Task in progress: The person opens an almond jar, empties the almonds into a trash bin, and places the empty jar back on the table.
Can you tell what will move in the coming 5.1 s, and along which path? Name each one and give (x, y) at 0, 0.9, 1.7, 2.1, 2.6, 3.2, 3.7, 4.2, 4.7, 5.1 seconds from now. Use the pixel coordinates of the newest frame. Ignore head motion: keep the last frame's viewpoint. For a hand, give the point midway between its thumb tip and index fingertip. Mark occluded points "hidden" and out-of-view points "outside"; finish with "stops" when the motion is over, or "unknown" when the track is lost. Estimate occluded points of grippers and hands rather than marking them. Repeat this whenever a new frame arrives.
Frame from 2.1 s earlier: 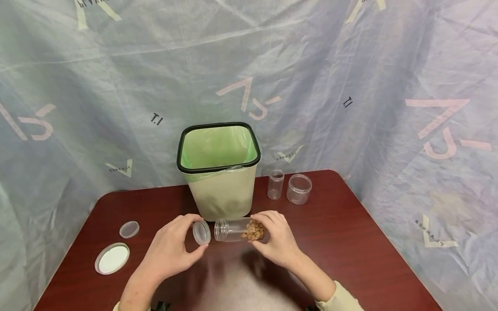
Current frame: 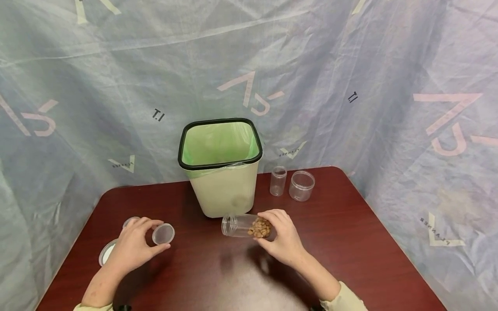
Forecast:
clear plastic jar of almonds: (246, 226) (247, 227) (248, 227) (250, 227) (250, 227) (250, 226) (252, 226) (256, 225) (260, 225) (263, 222)
small clear round jar lid: (163, 234) (146, 237) (144, 240) stops
left hand: (166, 236) (149, 238) (147, 241) (147, 242) (148, 243) (146, 241) (145, 222) (151, 203) (159, 191) (160, 177)
right hand: (257, 227) (257, 228) (259, 228) (260, 228) (260, 228) (260, 228) (263, 228) (267, 228) (271, 228) (272, 226)

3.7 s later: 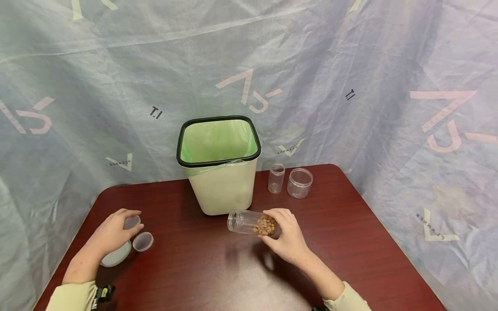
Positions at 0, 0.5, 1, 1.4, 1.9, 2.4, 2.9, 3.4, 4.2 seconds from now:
clear plastic jar of almonds: (251, 223) (255, 223) (259, 222) (262, 219) (261, 214) (265, 203) (268, 195) (268, 194) (275, 184)
left hand: (143, 220) (150, 201) (157, 189) (159, 175) (163, 153) (170, 140) (180, 137) stops
right hand: (262, 225) (266, 226) (269, 225) (271, 223) (272, 217) (276, 205) (279, 198) (278, 196) (283, 187)

